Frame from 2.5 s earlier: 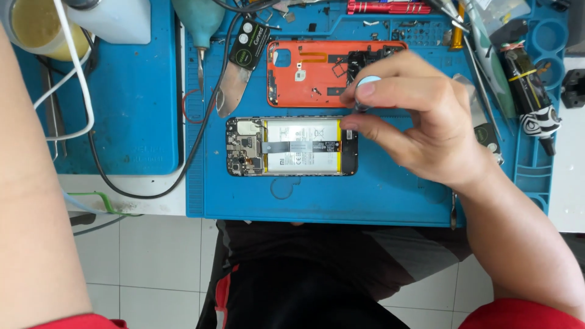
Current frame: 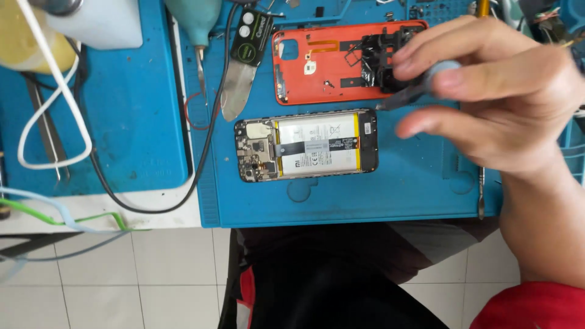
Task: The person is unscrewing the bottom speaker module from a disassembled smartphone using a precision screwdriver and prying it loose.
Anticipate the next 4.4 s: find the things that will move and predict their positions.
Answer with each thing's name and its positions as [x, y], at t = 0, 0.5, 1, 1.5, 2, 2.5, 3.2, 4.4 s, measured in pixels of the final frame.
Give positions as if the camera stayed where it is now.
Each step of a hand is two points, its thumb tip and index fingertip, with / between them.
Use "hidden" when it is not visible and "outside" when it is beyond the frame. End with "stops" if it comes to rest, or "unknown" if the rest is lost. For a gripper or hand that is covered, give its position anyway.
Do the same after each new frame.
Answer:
grey precision screwdriver with light blue cap: [416, 90] [425, 95] [419, 86] [415, 93] [401, 84] [397, 83] [402, 79] [406, 82]
right hand: [408, 135]/[439, 78] [414, 121]/[463, 88] [415, 104]/[454, 82] [438, 80]/[446, 83] [394, 116]/[429, 70] [425, 85]/[420, 72] [396, 116]/[426, 66] [405, 107]/[432, 66]

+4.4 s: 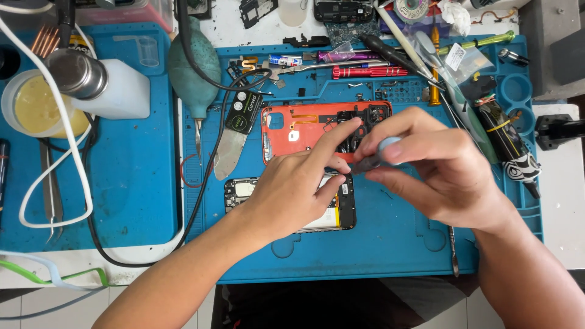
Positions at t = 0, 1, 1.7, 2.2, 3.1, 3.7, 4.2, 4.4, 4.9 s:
grey precision screwdriver with light blue cap: [374, 160] [361, 160] [360, 174] [365, 176] [367, 176] [362, 176] [362, 175] [362, 180] [365, 181]
left hand: [338, 178]/[352, 124] [296, 139]/[311, 103] [338, 187]/[354, 155] [345, 180]/[360, 140] [372, 192]/[374, 141] [354, 200]/[363, 157] [337, 182]/[357, 151] [334, 182]/[361, 153] [331, 178]/[356, 150]
right hand: [377, 177]/[391, 153] [357, 180]/[372, 150] [359, 189]/[378, 173] [378, 178]/[380, 178] [361, 188]/[391, 179] [362, 179]/[381, 180] [363, 183]/[381, 178] [369, 199]/[382, 186] [367, 189]/[383, 182]

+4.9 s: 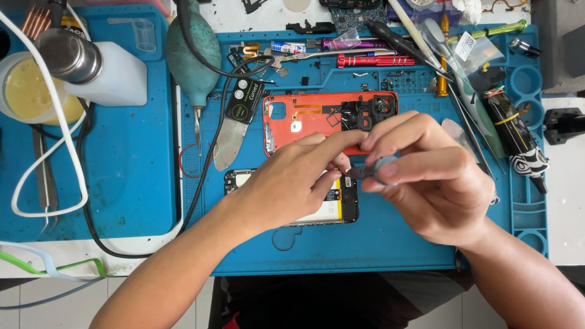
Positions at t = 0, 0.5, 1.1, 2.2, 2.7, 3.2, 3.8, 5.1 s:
grey precision screwdriver with light blue cap: [371, 172] [365, 169] [367, 169] [380, 168] [368, 174] [375, 188] [377, 186] [371, 188]
left hand: [334, 170]/[361, 141] [335, 172]/[360, 135] [330, 170]/[362, 138] [320, 152]/[345, 118] [294, 133]/[316, 107] [298, 133]/[317, 109] [297, 138]/[318, 114] [310, 138]/[328, 129]
right hand: [373, 180]/[391, 173] [384, 173]/[382, 171] [386, 172]/[389, 174] [390, 175]/[412, 165] [373, 179]/[388, 170] [370, 207]/[400, 197] [374, 205]/[405, 195] [364, 210]/[402, 195]

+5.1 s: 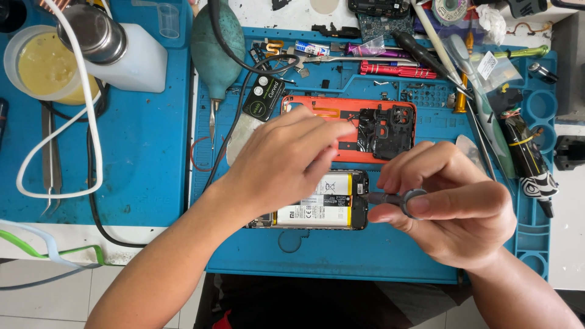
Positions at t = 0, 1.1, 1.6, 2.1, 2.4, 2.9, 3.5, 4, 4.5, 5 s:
grey precision screwdriver with light blue cap: [394, 200] [382, 228] [391, 198] [393, 209] [391, 205] [396, 213] [388, 201] [390, 203] [390, 197] [388, 199]
left hand: [330, 144]/[349, 136] [346, 206]/[361, 220] [368, 202]/[384, 198] [370, 209]/[395, 195] [369, 211]/[392, 196] [367, 211]/[395, 194] [368, 209]/[392, 189] [366, 199]/[387, 199] [367, 200]/[380, 199] [347, 198]/[357, 196]
right hand: [383, 221]/[428, 210] [405, 246]/[389, 245] [412, 220]/[419, 208] [410, 222]/[408, 226] [395, 228]/[411, 223] [381, 239]/[410, 226] [411, 214]/[404, 216] [411, 212]/[404, 212] [398, 210]/[409, 204] [399, 211]/[398, 205]

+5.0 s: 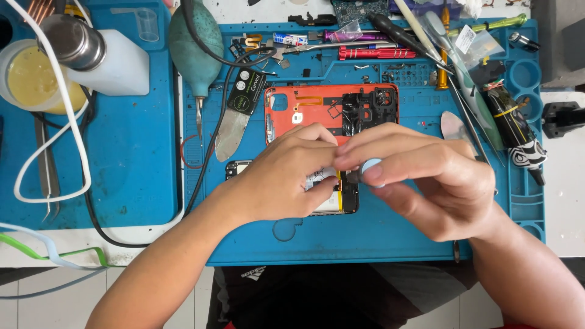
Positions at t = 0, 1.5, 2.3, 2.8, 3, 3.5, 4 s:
grey precision screwdriver with light blue cap: [363, 172] [394, 140] [383, 147] [388, 174] [387, 182] [392, 176] [386, 174]
left hand: [333, 181]/[343, 178] [312, 127]/[328, 101] [348, 174]/[369, 145] [356, 181]/[372, 155] [359, 183]/[375, 161] [366, 180]/[386, 173] [384, 189]/[388, 158]
right hand: [376, 183]/[371, 177] [397, 145]/[427, 123] [382, 159]/[407, 133] [383, 199]/[412, 187] [404, 201]/[411, 200] [407, 193]/[421, 195] [385, 200]/[408, 191]

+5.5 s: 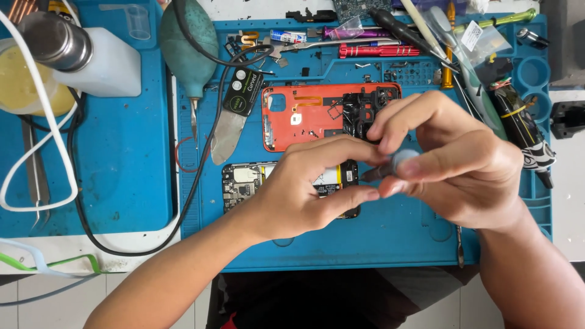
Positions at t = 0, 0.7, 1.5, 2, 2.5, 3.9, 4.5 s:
grey precision screwdriver with light blue cap: [385, 169] [385, 177] [402, 165] [424, 142] [395, 168] [389, 192] [379, 196]
left hand: [378, 194]/[384, 162] [364, 184]/[384, 165] [355, 170]/[371, 152] [306, 131]/[326, 107] [350, 189]/[372, 152] [361, 196]/[387, 184] [360, 202]/[373, 196]
right hand: [387, 190]/[410, 177] [387, 190]/[408, 191] [430, 176]/[453, 169] [461, 146]/[490, 121] [416, 173]/[431, 155] [393, 221]/[414, 208] [439, 199]/[407, 220]

